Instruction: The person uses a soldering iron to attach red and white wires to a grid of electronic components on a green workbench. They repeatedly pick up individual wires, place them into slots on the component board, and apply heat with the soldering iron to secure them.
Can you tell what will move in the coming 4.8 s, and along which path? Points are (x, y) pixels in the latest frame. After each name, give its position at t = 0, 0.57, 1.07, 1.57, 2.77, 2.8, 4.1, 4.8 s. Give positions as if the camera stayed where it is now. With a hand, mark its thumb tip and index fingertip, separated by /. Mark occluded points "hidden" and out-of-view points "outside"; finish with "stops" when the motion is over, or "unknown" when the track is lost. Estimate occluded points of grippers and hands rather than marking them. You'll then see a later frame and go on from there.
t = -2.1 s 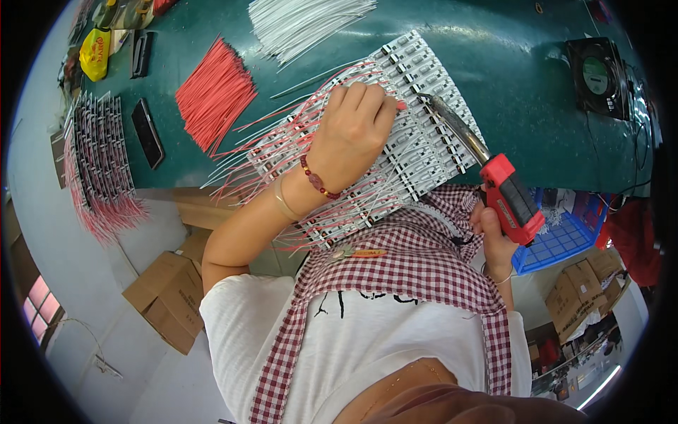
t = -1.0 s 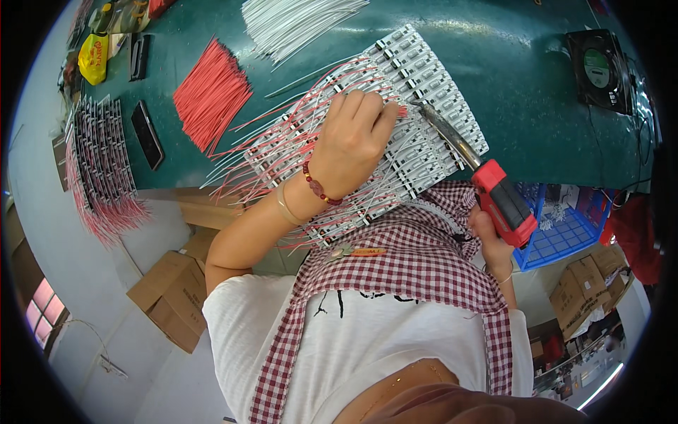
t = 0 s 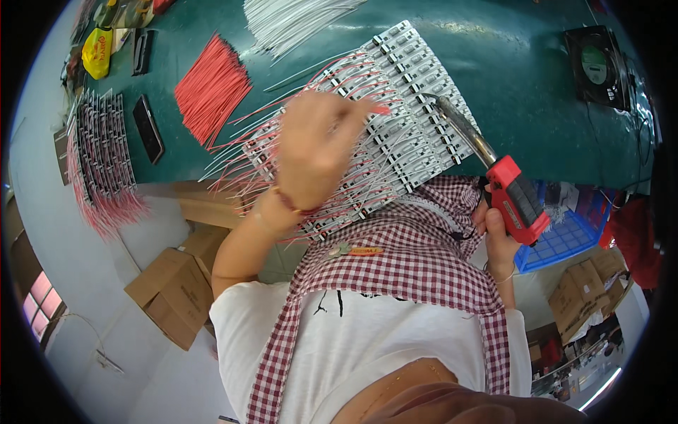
red soldering gun: (505, 179) (493, 182) (499, 181) (491, 180) (492, 188) (492, 187) (489, 196) (497, 204)
small bunch of red wires: (379, 110) (408, 117) (407, 114) (407, 118) (410, 124) (410, 124) (415, 129) (422, 138)
left hand: (342, 124)/(359, 102) (384, 129)/(402, 108) (383, 128)/(402, 110) (381, 129)/(403, 111) (390, 138)/(407, 122) (390, 138)/(408, 122) (395, 141)/(413, 127) (400, 150)/(418, 136)
right hand: (486, 209)/(489, 182) (477, 213)/(478, 192) (483, 210)/(483, 198) (478, 208)/(476, 207) (477, 217)/(478, 198) (477, 217)/(478, 200) (473, 224)/(477, 206) (473, 230)/(474, 225)

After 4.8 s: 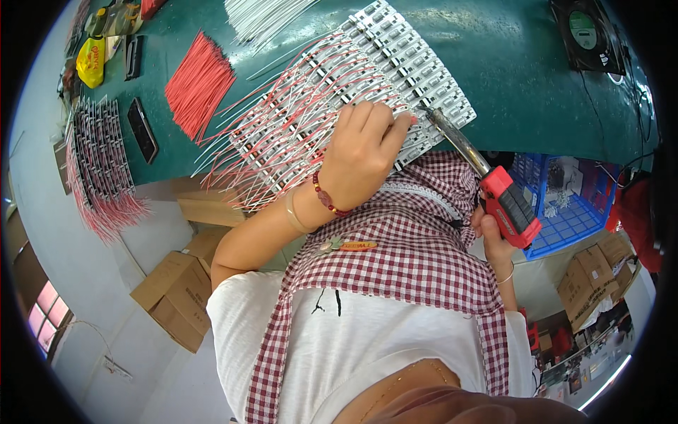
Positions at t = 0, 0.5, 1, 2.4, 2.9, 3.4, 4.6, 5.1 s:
red soldering gun: (499, 188) (493, 190) (499, 190) (501, 195) (495, 193) (497, 197) (495, 200) (488, 199)
left hand: (389, 134)/(408, 118) (390, 129)/(406, 118) (393, 130)/(405, 116) (387, 119)/(394, 113) (391, 135)/(411, 125) (394, 132)/(409, 125) (400, 136)/(414, 130) (398, 137)/(415, 130)

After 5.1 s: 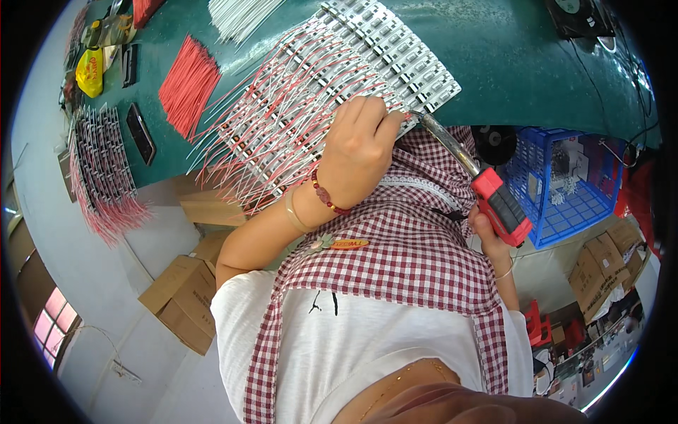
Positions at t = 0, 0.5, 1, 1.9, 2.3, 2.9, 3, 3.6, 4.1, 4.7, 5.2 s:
red soldering gun: (489, 188) (499, 191) (498, 196) (508, 192) (532, 167) (543, 151) (546, 154) (589, 159) (585, 103) (571, 98) (598, 159)
component board with red and white wires: (337, 98) (337, 98) (337, 98) (337, 98) (337, 98) (337, 98) (337, 98) (298, 51) (56, 210) (81, 173) (85, 162)
small bunch of red wires: (405, 117) (406, 114) (412, 122) (399, 128) (193, 64) (182, 70) hidden hidden hidden hidden hidden
left hand: (387, 125)/(404, 116) (390, 122)/(402, 114) (397, 131)/(410, 124) (384, 130)/(385, 127) (203, 59)/(194, 67) (199, 68)/(182, 68) (251, 90)/(226, 68) (212, 148)/(217, 103) (38, 189)/(35, 184) (85, 156)/(77, 165) unknown
right hand: (469, 217)/(473, 205) (474, 222)/(475, 212) (474, 222)/(477, 213) (484, 221)/(484, 200) (519, 198)/(509, 165) (533, 183)/(520, 154) (535, 185)/(522, 156) (576, 174)/(562, 145) (594, 136)/(572, 107) (572, 124)/(548, 102) (591, 179)/(574, 149)

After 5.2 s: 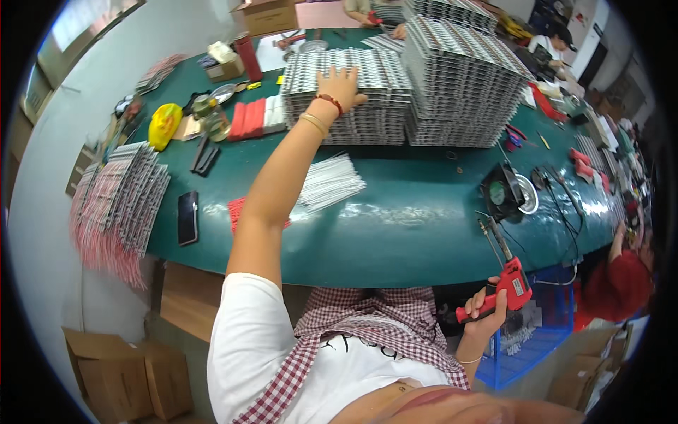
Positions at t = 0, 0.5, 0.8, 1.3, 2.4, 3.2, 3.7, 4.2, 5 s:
red soldering gun: (512, 276) (521, 274) (524, 269) (503, 272) (492, 254) (485, 252) (486, 228) (495, 241) (490, 240)
white component grid board: (345, 72) (361, 144) (363, 264) (376, 253) (372, 253) (375, 254) (380, 241) stops
small bunch of white wires: hidden hidden hidden hidden (316, 176) (336, 309) (306, 208) (322, 193) (283, 218)
left hand: (359, 94)/(353, 70) (354, 171)/(371, 150) (370, 288)/(378, 266) (396, 239)/(385, 215) (317, 178)/(326, 173) (338, 306)/(342, 314) (338, 197)/(331, 195) (347, 185)/(341, 184) (281, 205)/(287, 210)
right hand: (509, 289)/(495, 278) (515, 286)/(501, 275) (520, 281)/(506, 271) (503, 285)/(489, 277) (493, 269)/(476, 263) (486, 262)/(470, 257) (487, 240)/(471, 237) (496, 253)/(480, 247) (492, 251)/(476, 247)

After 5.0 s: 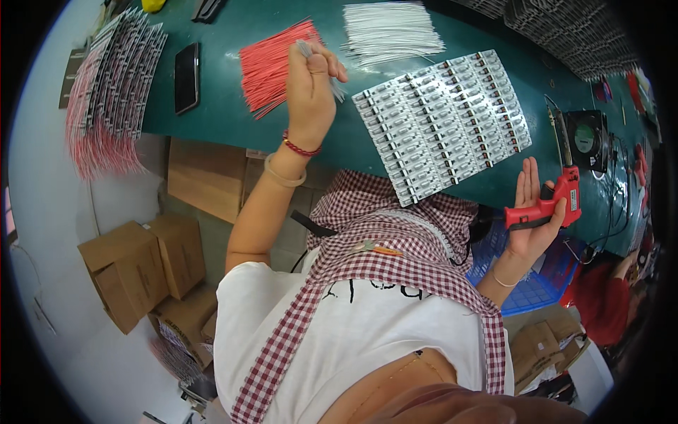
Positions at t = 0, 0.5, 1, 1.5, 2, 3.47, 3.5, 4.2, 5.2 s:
red soldering gun: (567, 185) (566, 187) (510, 180) (446, 152) (453, 159) (460, 182) (458, 183) (454, 192) (459, 199)
small bunch of white wires: (321, 69) (348, 72) (308, 120) (315, 122) (317, 121) (329, 132) (329, 133) (330, 133) (334, 140)
left hand: (319, 51)/(328, 58) (353, 75)/(362, 65) (329, 115)/(340, 103) (342, 119)/(358, 101) (347, 119)/(362, 102) (359, 133)/(374, 115) (359, 134)/(374, 117) (360, 135)/(375, 119) (364, 143)/(381, 126)
right hand: (564, 200)/(551, 183) (562, 204)/(548, 187) (508, 208)/(486, 185) (433, 180)/(429, 192) (437, 188)/(436, 180) (446, 208)/(446, 193) (445, 209)/(445, 195) (436, 220)/(442, 206) (442, 226)/(447, 210)

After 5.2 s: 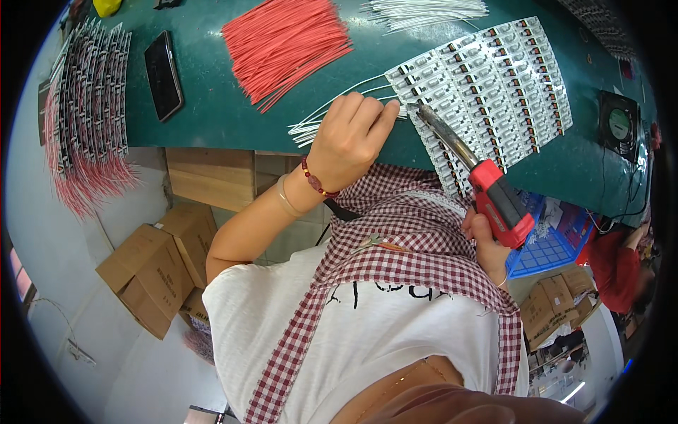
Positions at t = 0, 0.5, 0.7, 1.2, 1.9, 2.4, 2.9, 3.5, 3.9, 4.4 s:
red soldering gun: (488, 184) (497, 191) (489, 193) (495, 197) (497, 199) (487, 200) (496, 205) (493, 211) (497, 213) (486, 213)
small bunch of white wires: (339, 125) (343, 131) (343, 131) (345, 130) (344, 130) (350, 139) (348, 137) (353, 148) (354, 150) (355, 154)
left hand: (376, 124)/(396, 103) (380, 131)/(399, 110) (381, 134)/(400, 113) (381, 131)/(399, 111) (380, 130)/(399, 112) (382, 140)/(407, 121) (381, 142)/(406, 123) (385, 148)/(408, 129) (389, 153)/(411, 134) (389, 157)/(411, 138)
right hand: (468, 217)/(474, 194) (475, 222)/(472, 223) (469, 224)/(471, 209) (473, 228)/(476, 206) (472, 230)/(476, 210) (465, 231)/(473, 208) (469, 232)/(472, 226) (467, 236)/(470, 227) (470, 239)/(472, 229) (463, 239)/(467, 229)

